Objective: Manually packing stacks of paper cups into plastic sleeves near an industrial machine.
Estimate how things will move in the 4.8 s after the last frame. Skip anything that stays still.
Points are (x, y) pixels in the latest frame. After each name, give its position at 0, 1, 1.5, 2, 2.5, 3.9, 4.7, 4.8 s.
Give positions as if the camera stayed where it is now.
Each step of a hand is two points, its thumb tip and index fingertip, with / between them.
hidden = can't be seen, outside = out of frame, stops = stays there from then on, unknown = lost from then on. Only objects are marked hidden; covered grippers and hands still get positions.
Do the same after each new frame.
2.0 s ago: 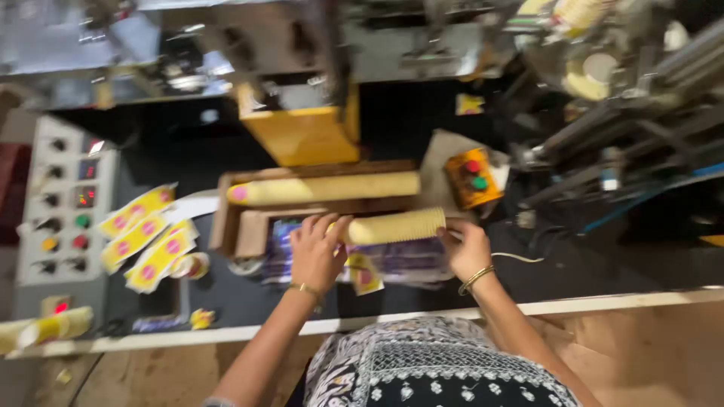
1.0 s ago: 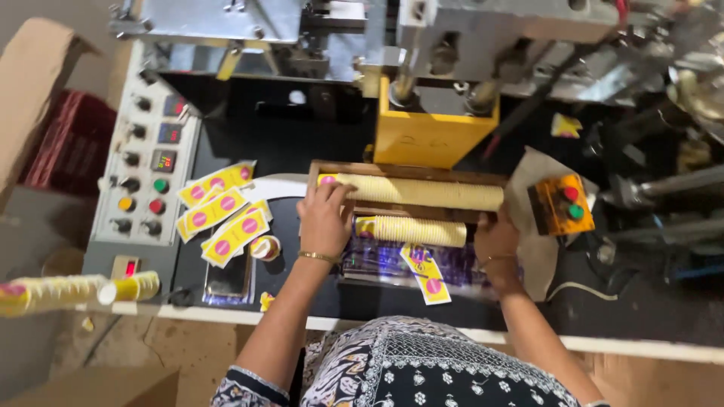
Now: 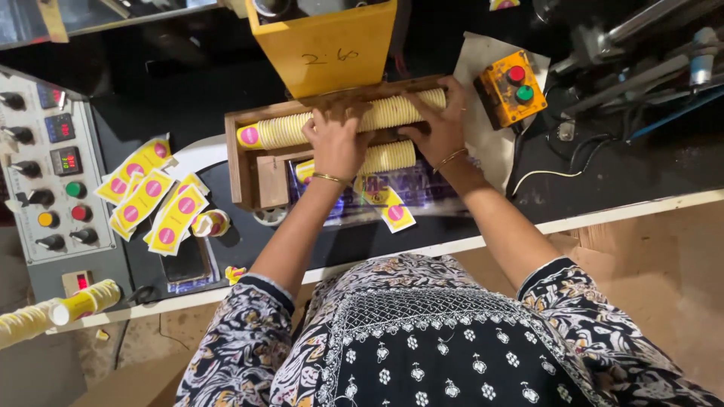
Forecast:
stack of yellow paper cups: (368, 161) (378, 159) (374, 157) (390, 141) stops
clear plastic sleeve with purple print: hidden hidden hidden (420, 183) (407, 189) (508, 279) (497, 276) (407, 231)
pile of purple-printed plastic sleeves: (385, 194) (385, 194) (385, 194) (410, 180) (403, 178) stops
yellow paper cup blank with pink circles: (388, 205) (388, 205) (388, 205) (394, 197) (408, 182) stops
left hand: (371, 134)/(367, 105) (332, 181)/(330, 149) (332, 209)/(334, 193) (351, 192)/(349, 182) (333, 193)/(339, 192) (397, 286)/(404, 256) (308, 202)/(306, 178) (221, 127)/(218, 110)
right hand: (402, 130)/(408, 92) (435, 168)/(445, 140) (420, 166)/(441, 126) (384, 230)/(393, 172) (497, 175)/(481, 163) (631, 282)/(650, 262) (560, 108)/(518, 38) (308, 106)/(288, 2)

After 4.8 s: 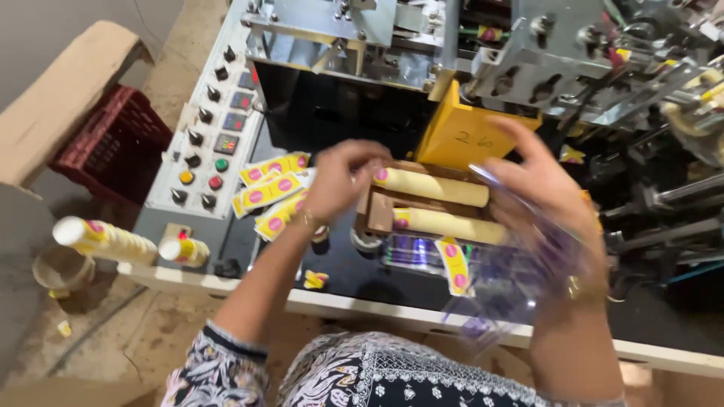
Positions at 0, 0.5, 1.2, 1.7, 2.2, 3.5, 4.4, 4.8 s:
clear plastic sleeve with purple print: (520, 266) (404, 85) (379, 60) (379, 55) (422, 22) (638, 346) (527, 308) (512, 294)
left hand: (379, 165)/(380, 155) outside (347, 6)/outside outside outside (468, 278)/(471, 268) (417, 236)/(419, 232) (424, 238)/(427, 218)
right hand: (501, 166)/(497, 118) (400, 5)/outside (380, 2)/outside outside (422, 16)/outside unknown

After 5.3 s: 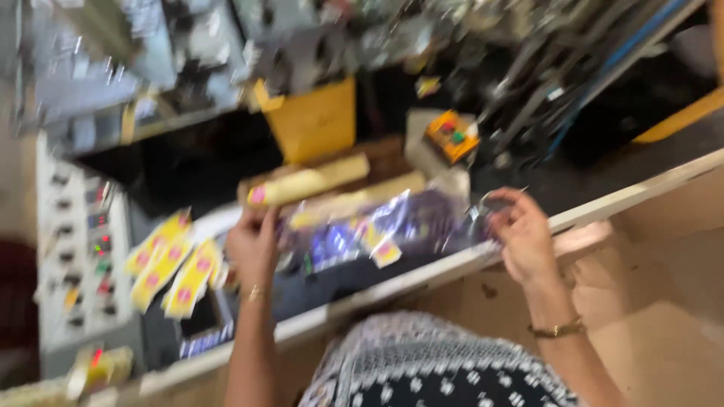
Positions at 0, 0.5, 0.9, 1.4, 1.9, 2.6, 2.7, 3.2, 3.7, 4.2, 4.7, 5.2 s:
long stack of yellow paper cups: (309, 182) (309, 182) (309, 182) (309, 182) (309, 182) (309, 182) (309, 182) (302, 184) (295, 192) (266, 226) (276, 251) (328, 270)
clear plastic sleeve with purple print: (385, 224) (374, 232) (373, 247) (361, 263) (339, 246) (354, 236) (357, 243) (347, 224) (340, 230) (350, 224) (366, 213) (380, 182)
left hand: (272, 211)/(271, 220) (267, 236)/(252, 217) (370, 244)/(365, 234) (343, 243)/(342, 232) (293, 220)/(288, 232) (273, 221)/(265, 213) (255, 215)/(249, 208) (242, 209)/(243, 190) (238, 216)/(239, 198) (231, 181)/(235, 161) (245, 165)/(252, 138) (339, 181)/(353, 147)
right hand: (489, 219)/(493, 198) (466, 229)/(462, 203) (388, 232)/(390, 211) (366, 236)/(367, 215) (365, 258)/(366, 255) (390, 191)/(389, 187) (378, 191)/(379, 187) (342, 197)/(342, 192) (342, 203)/(343, 200) (359, 258)/(349, 260) (398, 164)/(396, 155) (382, 120)/(393, 122)

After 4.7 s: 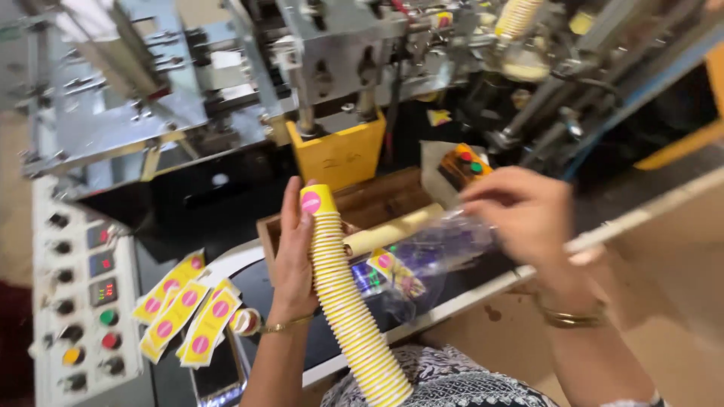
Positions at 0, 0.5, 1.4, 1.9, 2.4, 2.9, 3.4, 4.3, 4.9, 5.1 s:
long stack of yellow paper cups: (345, 300) (414, 330) (498, 296) (515, 328) (583, 297) (537, 316) (536, 321) (527, 324) (440, 369) (406, 401)
clear plastic sleeve with purple print: (436, 254) (448, 222) (454, 227) (475, 309) (509, 271) (486, 297) (481, 314) (480, 312) (416, 335) (389, 347)
left hand: (310, 210)/(308, 179) (419, 226)/(421, 188) (416, 310)/(412, 306) (453, 319)/(437, 318) (497, 260)/(506, 233) (437, 310)/(444, 290) (462, 298)/(469, 296) (458, 316)/(455, 304) (406, 315)/(400, 309) (360, 354)/(344, 335)
right hand: (467, 204)/(466, 195) (451, 160)/(463, 162) (505, 324)/(509, 328) (508, 348)/(515, 334) (530, 253)/(545, 247) (523, 262)/(518, 257) (496, 306)/(499, 300) (476, 315)/(485, 304) (435, 318)/(444, 312) (426, 333)/(429, 330)

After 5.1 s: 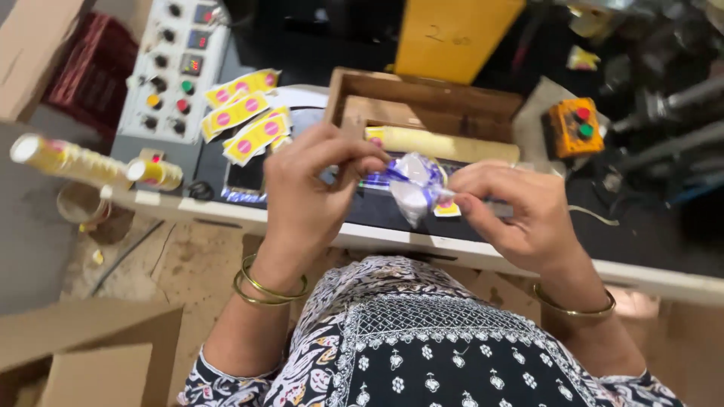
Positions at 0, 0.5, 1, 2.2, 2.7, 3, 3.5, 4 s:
long stack of yellow paper cups: (413, 194) (55, 348) hidden hidden hidden hidden hidden hidden
stack of yellow paper cups: (441, 147) (441, 147) (441, 147) (438, 109) (433, 112) (430, 106) (442, 105) (442, 105)
short stack of yellow paper cups: hidden hidden hidden hidden (528, 97) (564, 107) (553, 127) (544, 131)
clear plastic sleeve with purple print: (414, 184) (56, 344) hidden hidden hidden hidden hidden hidden
pile of purple-printed plastic sleeves: (447, 175) (447, 175) (447, 175) (447, 175) (447, 175) (447, 175) (439, 199) (453, 196)
yellow paper cup blank with pink circles: (443, 198) (443, 198) (443, 198) (443, 198) (443, 198) (443, 198) (443, 198) (465, 198)
left hand: (386, 170)/(381, 140) (64, 351)/(41, 349) (227, 179)/(223, 175) (387, 118)/(391, 87) (487, 133)/(496, 103) (489, 135)/(495, 106) (452, 179)/(461, 159) (430, 189)/(435, 165)
right hand: (456, 198)/(460, 199) (367, 229)/(356, 221) (418, 182)/(419, 161) (503, 134)/(506, 126) (488, 135)/(494, 133) (520, 150)/(528, 147) (517, 172)/(534, 163) (465, 215)/(476, 203)

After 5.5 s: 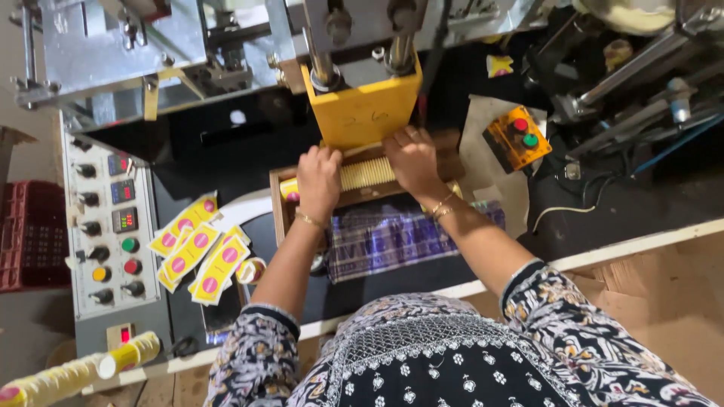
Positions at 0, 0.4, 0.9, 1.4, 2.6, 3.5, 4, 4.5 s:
pile of purple-printed plastic sleeves: (407, 240) (407, 240) (407, 240) (407, 240) (415, 237) (415, 237) (458, 244) (458, 244)
clear plastic sleeve with purple print: hidden hidden hidden hidden hidden (415, 235) (441, 229) (457, 226)
left hand: (335, 161)/(338, 161) (335, 165)/(336, 163) (338, 168)/(340, 163) (339, 161)/(341, 161) (288, 226)/(264, 187) (366, 246)/(373, 231) (393, 234)/(395, 225) (398, 237)/(403, 210)
right hand: (389, 148)/(388, 144) (392, 154)/(387, 144) (391, 148)/(390, 140) (399, 150)/(392, 140) (312, 289)/(319, 235) (431, 259)/(435, 243) (473, 240)/(478, 234) (507, 208)/(510, 198)

